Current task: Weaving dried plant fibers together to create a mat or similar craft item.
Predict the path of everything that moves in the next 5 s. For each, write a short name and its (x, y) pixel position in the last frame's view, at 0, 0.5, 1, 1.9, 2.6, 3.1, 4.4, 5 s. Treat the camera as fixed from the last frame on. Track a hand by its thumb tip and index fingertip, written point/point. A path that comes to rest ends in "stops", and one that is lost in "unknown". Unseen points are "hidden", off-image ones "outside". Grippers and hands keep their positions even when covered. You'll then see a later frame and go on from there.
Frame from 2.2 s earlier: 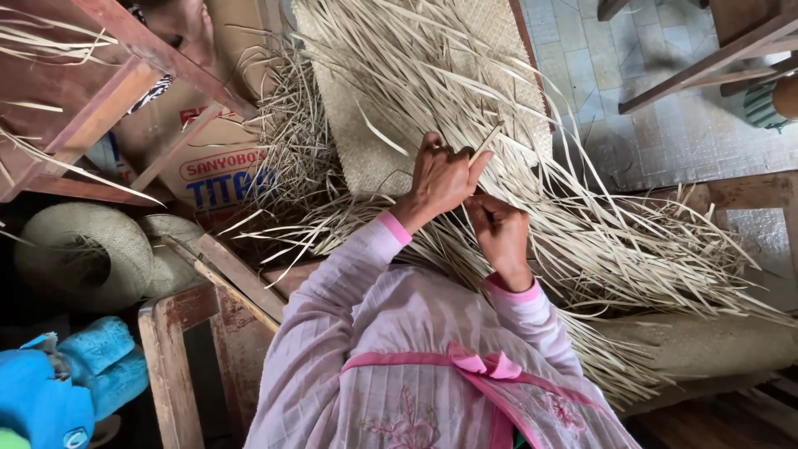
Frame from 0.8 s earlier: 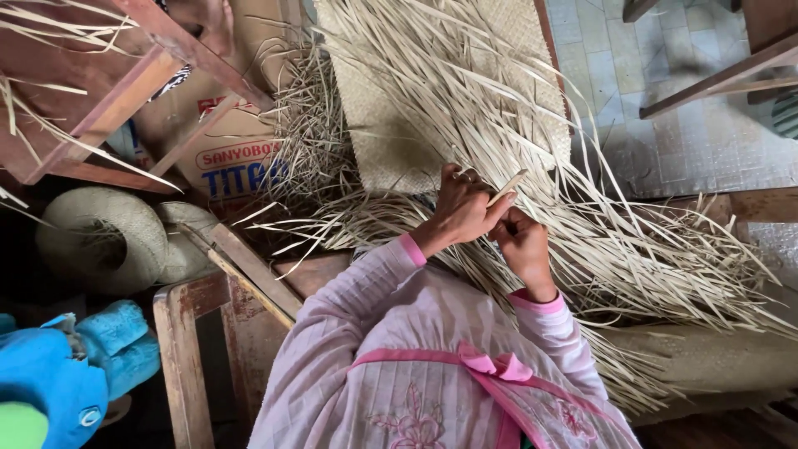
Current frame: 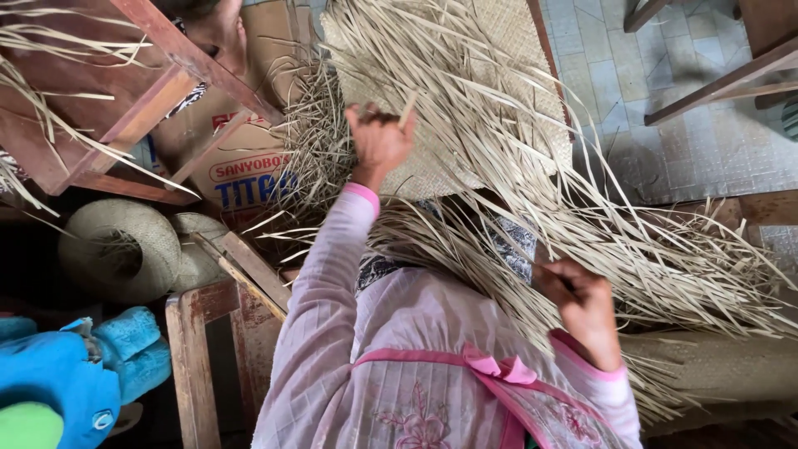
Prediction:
flat bamboo scraper: (407, 112) (481, 145) (473, 135) (521, 191) (422, 83) (513, 155) (510, 166) (511, 170)
thin dried fiber strip: (468, 206) (390, 152) (474, 196) (508, 223) (464, 191) (506, 199) (502, 196) (501, 202)
left hand: (414, 111)/(398, 134) (479, 160)/(462, 177) (474, 143)/(452, 163) (535, 208)/(508, 221) (443, 90)/(420, 103) (521, 159)/(492, 191) (518, 172)/(501, 175) (520, 179)/(502, 186)
right hand: (539, 275)/(535, 279) (477, 214)/(487, 195) (487, 217)/(479, 223) (507, 232)/(501, 240) (513, 253)/(504, 257) (512, 202)/(508, 197) (496, 197)/(500, 203) (495, 207)/(497, 218)

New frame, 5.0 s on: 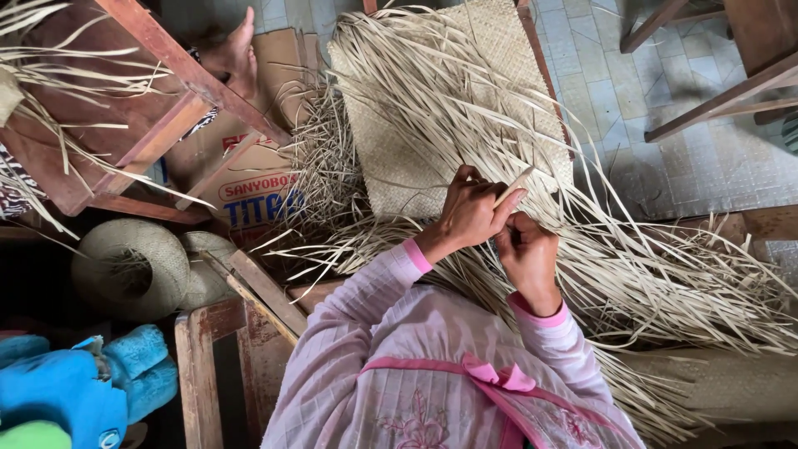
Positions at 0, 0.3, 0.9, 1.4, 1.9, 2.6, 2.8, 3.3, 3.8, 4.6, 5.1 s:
flat bamboo scraper: (514, 187) (507, 166) (445, 121) (513, 181) (468, 129) (525, 237) (529, 222) (534, 236) (531, 218) (451, 136) (499, 173)
thin dried fiber strip: (505, 218) (498, 223) (524, 224) (497, 217) (482, 207) (511, 246) (515, 243) (527, 248) (521, 246) (505, 235) (425, 173)
left hand: (522, 196)/(505, 203) (511, 174)/(493, 190) (453, 134)/(444, 143) (514, 195)/(493, 204) (475, 139)/(451, 148) (530, 239)/(512, 238) (532, 231)/(509, 232) (545, 243)/(523, 243) (538, 230)/(515, 234) (463, 144)/(443, 155) (501, 186)/(477, 195)
right hand: (499, 223)/(501, 233) (516, 238)/(512, 245) (612, 284)/(622, 297) (496, 225)/(493, 233) (520, 250)/(513, 260) (514, 245)/(513, 258) (509, 247)/(507, 250) (524, 254)/(522, 269) (509, 249)/(509, 262) (564, 297)/(561, 299) (488, 230)/(488, 218)

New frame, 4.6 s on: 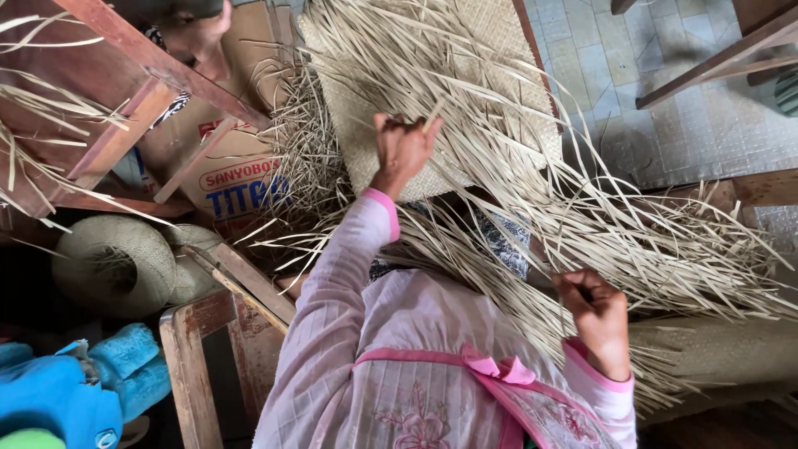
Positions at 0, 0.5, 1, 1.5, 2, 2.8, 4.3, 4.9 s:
flat bamboo scraper: (433, 116) (484, 153) (492, 154) (434, 98) (425, 87) (466, 121) (421, 111) (404, 95)
thin dried fiber strip: (493, 218) (407, 157) (483, 198) (459, 194) (492, 202) (479, 212) (461, 200) (484, 204)
left hand: (445, 124)/(426, 136) (486, 168)/(463, 178) (501, 159)/(479, 165) (443, 110)/(423, 121) (439, 103)/(427, 114) (483, 122)/(461, 141) (434, 116)/(419, 134) (430, 108)/(420, 120)
right hand: (553, 279)/(550, 282) (474, 214)/(474, 201) (485, 211)/(477, 215) (501, 246)/(492, 254) (545, 234)/(535, 239) (508, 239)/(501, 247) (492, 234)/(487, 239) (527, 220)/(520, 219)

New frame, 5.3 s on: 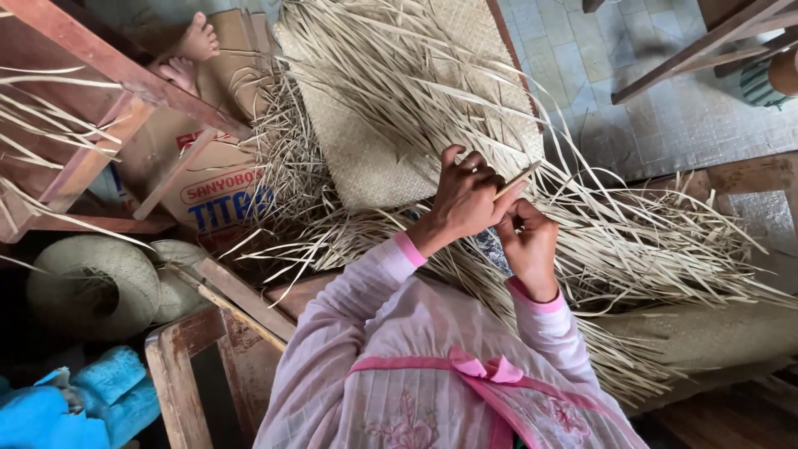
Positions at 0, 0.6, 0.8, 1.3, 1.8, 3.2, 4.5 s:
flat bamboo scraper: (516, 181) (333, 104) (380, 128) (389, 108) (354, 51) (333, 12) (453, 223)
thin dried fiber strip: (505, 210) (466, 200) (481, 207) (475, 197) (431, 140) hidden hidden
left hand: (520, 188)/(498, 193) (354, 111)/(350, 137) (398, 143)/(404, 133) (422, 125)/(415, 136) (365, 45)/(382, 76) (356, 10)/(358, 17) (439, 231)/(450, 223)
right hand: (502, 211)/(499, 219) (543, 231)/(536, 234) (527, 203)/(523, 203) (513, 234)/(508, 230) (496, 165)/(494, 167) (676, 228)/(681, 218) (514, 253)/(516, 246)

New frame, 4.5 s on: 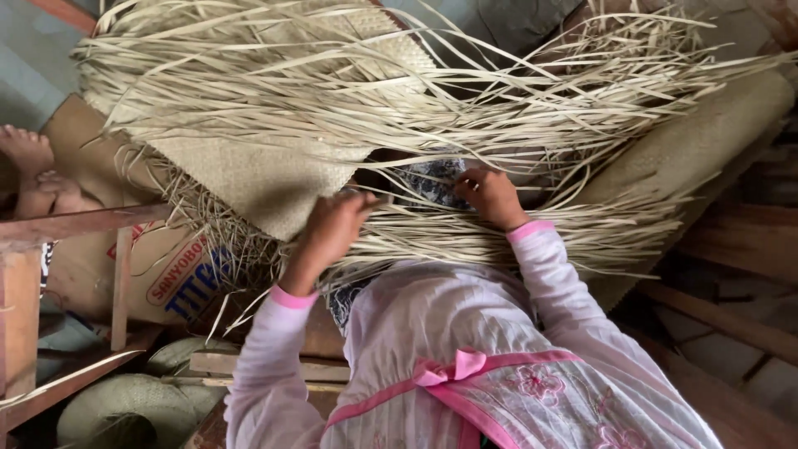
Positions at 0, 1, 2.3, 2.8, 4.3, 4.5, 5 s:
flat bamboo scraper: (377, 201) (390, 286) (324, 247) (364, 276) (68, 301) outside (365, 212)
long dried fiber strip: hidden hidden hidden (449, 141) (309, 205) (195, 210) (230, 225)
left hand: (368, 217)/(374, 202) (380, 296)/(378, 299) (320, 264)/(320, 239) (350, 292)/(356, 260) (31, 285)/(34, 306) outside (374, 203)/(357, 193)
right hand: (461, 187)/(459, 179) (478, 164)/(474, 147) (367, 218)/(365, 219) (405, 166)/(417, 177) (657, 82)/(660, 84) (579, 109)/(580, 103) (410, 211)/(406, 208)

